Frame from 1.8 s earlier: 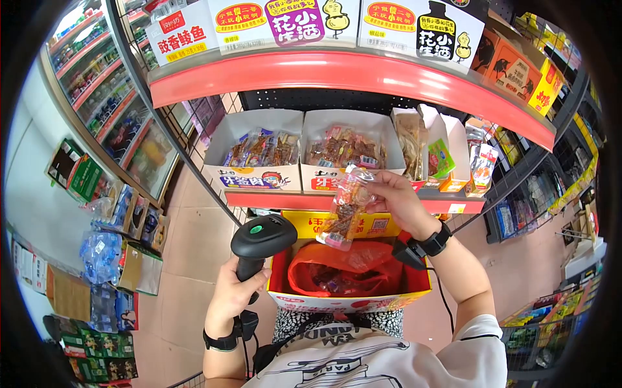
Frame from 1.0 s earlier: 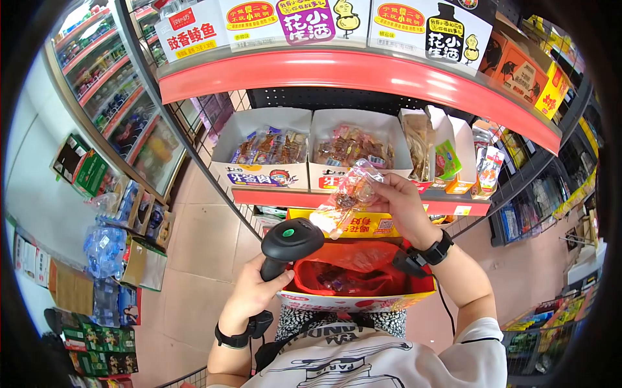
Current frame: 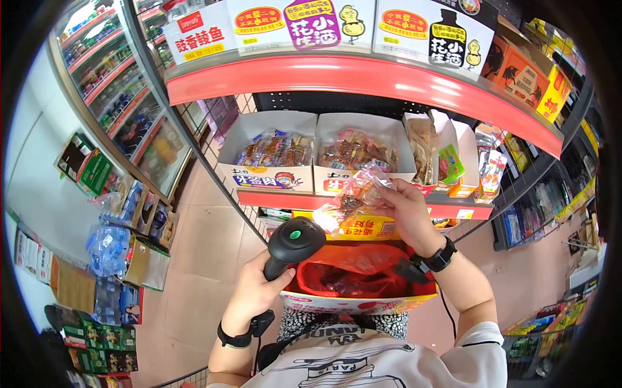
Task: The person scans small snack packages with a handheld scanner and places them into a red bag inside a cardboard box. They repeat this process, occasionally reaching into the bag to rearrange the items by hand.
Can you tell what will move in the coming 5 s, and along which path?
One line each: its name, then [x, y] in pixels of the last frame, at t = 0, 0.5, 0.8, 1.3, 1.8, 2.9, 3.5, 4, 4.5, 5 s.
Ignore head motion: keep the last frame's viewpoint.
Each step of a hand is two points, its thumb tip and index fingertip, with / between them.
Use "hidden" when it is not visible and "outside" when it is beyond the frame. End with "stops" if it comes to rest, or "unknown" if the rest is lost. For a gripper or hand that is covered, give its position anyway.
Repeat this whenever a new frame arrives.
black handheld barcode scanner: [293, 245] [298, 248] [303, 249] [308, 251] [294, 247] [298, 243] [302, 245] [296, 245] [269, 245] [262, 246]
red-trimmed clear snack packet: [354, 198] [354, 202] [355, 200] [354, 203] [363, 187] [349, 198] [353, 200] [355, 197] [367, 111] hidden
left hand: [292, 274]/[288, 260] [295, 277]/[293, 261] [300, 275]/[297, 262] [301, 276]/[297, 260] [294, 273]/[290, 260] [293, 271]/[290, 255] [297, 272]/[294, 257] [296, 271]/[292, 256] [272, 271]/[266, 267] [268, 272]/[261, 269]
right hand: [383, 187]/[378, 186] [386, 190]/[378, 186] [386, 192]/[380, 192] [386, 196]/[379, 193] [404, 180]/[403, 183] [383, 191]/[377, 190] [384, 194]/[381, 197] [390, 189]/[389, 193] [387, 121]/[387, 121] [351, 186]/[342, 186]

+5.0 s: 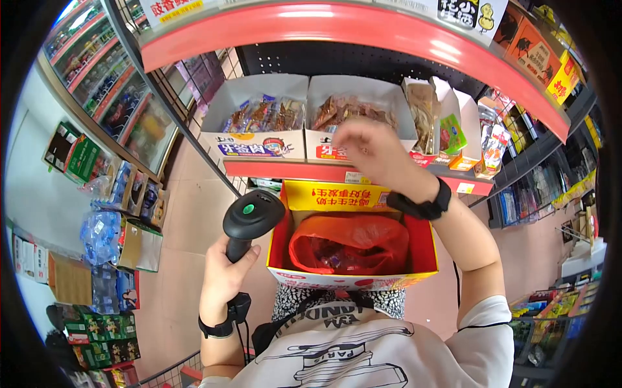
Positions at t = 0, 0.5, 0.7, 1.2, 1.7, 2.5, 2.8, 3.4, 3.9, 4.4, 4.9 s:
black handheld barcode scanner: [250, 220] [255, 221] [259, 220] [259, 220] [267, 213] [290, 198] [290, 198] [295, 200] [293, 200] [260, 208] [256, 211]
red-trimmed clear snack packet: hidden hidden hidden [338, 234] [357, 172] [334, 188] [334, 190] [336, 193] [336, 193] [396, 78] [378, 122]
left hand: [257, 250]/[250, 247] [261, 250]/[255, 246] [264, 249]/[257, 247] [264, 248]/[258, 246] [272, 245]/[268, 236] [296, 232]/[287, 217] [296, 233]/[288, 217] [299, 235]/[290, 221] [298, 236]/[291, 223] [270, 240]/[265, 232] [265, 243]/[259, 236]
right hand: [347, 152]/[337, 151] [329, 262]/[327, 258] [328, 264]/[324, 261] [347, 226]/[350, 224] [376, 161]/[376, 167] [342, 188]/[352, 191] [341, 190]/[352, 194] [342, 189]/[353, 193] [341, 192]/[352, 196] [407, 91]/[413, 95] [398, 131]/[381, 121]

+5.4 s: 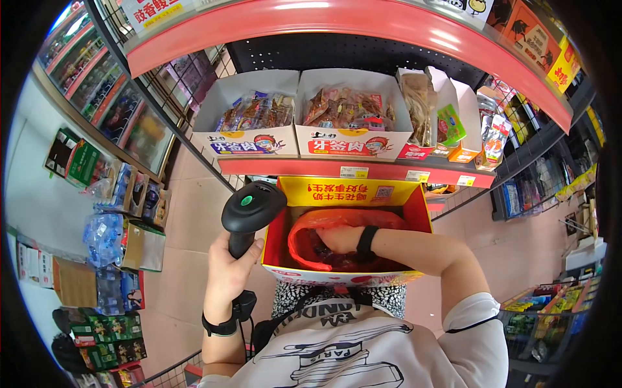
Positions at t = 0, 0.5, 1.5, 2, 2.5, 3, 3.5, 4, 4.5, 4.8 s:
black handheld barcode scanner: [251, 212] [251, 211] [266, 210] [287, 205] [300, 206] [299, 208] [292, 211] [289, 215] [253, 212] [218, 217]
purple-trimmed clear snack packet: hidden hidden [377, 178] [375, 184] [355, 198] [355, 199] [353, 199] [351, 201] [346, 195] [306, 141]
left hand: [261, 243]/[255, 234] [261, 241]/[254, 233] [272, 241]/[266, 231] [292, 239]/[287, 221] [303, 243]/[296, 231] [300, 246]/[295, 228] [295, 248]/[290, 230] [292, 253]/[287, 236] [261, 248]/[255, 238] [232, 247]/[229, 239]
right hand: [320, 236]/[316, 238] [334, 236]/[331, 235] [373, 163]/[365, 168] [370, 151]/[362, 178] [352, 165]/[341, 188] [352, 167]/[341, 190] [349, 170]/[339, 191] [345, 183]/[338, 194] [344, 187]/[337, 189] [320, 138]/[315, 140]

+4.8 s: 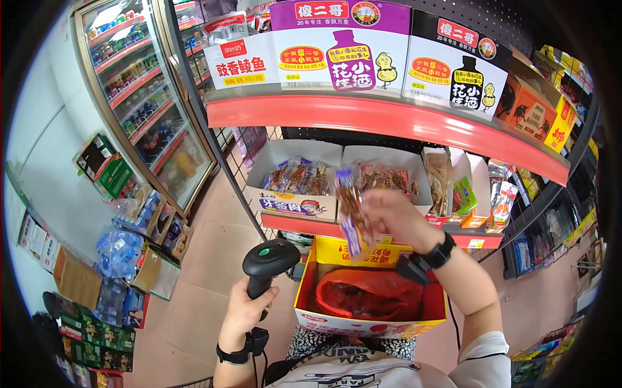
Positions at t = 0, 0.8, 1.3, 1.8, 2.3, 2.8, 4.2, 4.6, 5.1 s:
black handheld barcode scanner: [267, 263] [265, 265] [277, 266] [281, 266] [287, 263] [310, 266] [289, 268] [272, 272] [269, 271]
purple-trimmed clear snack packet: hidden hidden hidden [343, 284] [376, 241] [378, 228] [375, 183] [291, 153] hidden
left hand: [277, 289]/[273, 283] [275, 290]/[272, 280] [286, 292]/[282, 280] [289, 292]/[287, 281] [294, 290]/[292, 280] [313, 294]/[308, 288] [295, 296]/[292, 285] [279, 299]/[277, 289] [278, 296]/[275, 287]
right hand: [363, 209]/[357, 211] [326, 228]/[327, 229] [341, 283]/[335, 290] [350, 279]/[348, 281] [387, 229]/[384, 229] [392, 219]/[388, 215] [392, 189]/[389, 184] [299, 156]/[303, 153] [321, 244]/[317, 245]

